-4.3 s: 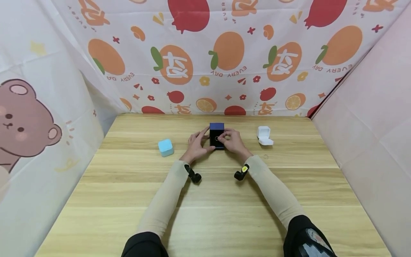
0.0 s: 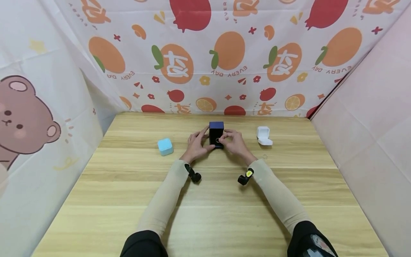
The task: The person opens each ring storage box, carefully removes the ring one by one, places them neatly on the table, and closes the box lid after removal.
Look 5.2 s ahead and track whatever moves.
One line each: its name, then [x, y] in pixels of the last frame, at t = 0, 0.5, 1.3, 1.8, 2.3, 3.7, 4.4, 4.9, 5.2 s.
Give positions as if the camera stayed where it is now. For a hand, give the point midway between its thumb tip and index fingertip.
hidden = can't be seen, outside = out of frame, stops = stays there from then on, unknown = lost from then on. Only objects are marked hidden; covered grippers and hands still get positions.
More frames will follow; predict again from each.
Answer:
small metal ring: [218, 140] [218, 142] [218, 144] [218, 146] [218, 147] [218, 150] stops
right hand: [210, 141] [210, 142] [210, 144] [210, 146] [210, 148] [209, 151] stops

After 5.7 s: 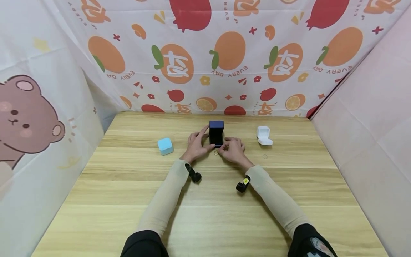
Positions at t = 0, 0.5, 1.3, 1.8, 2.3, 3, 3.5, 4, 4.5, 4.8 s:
right hand: [209, 152] [208, 153] [208, 152] [209, 149] [210, 144] [211, 143] [212, 139] [216, 132] [222, 121] [224, 116]

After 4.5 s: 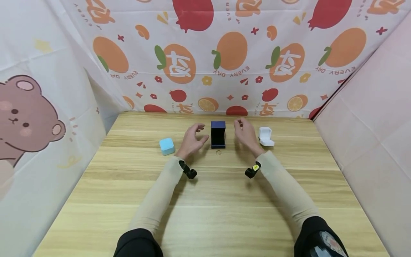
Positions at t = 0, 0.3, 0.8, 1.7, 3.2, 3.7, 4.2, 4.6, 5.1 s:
left hand: [195, 130] [192, 128] [181, 126] [160, 126] [152, 143] [153, 146] [154, 146] [156, 146] [160, 146]
right hand: [224, 121] [226, 116] [222, 112] [210, 108] [177, 128] [172, 133] [170, 138] [168, 141] [167, 143]

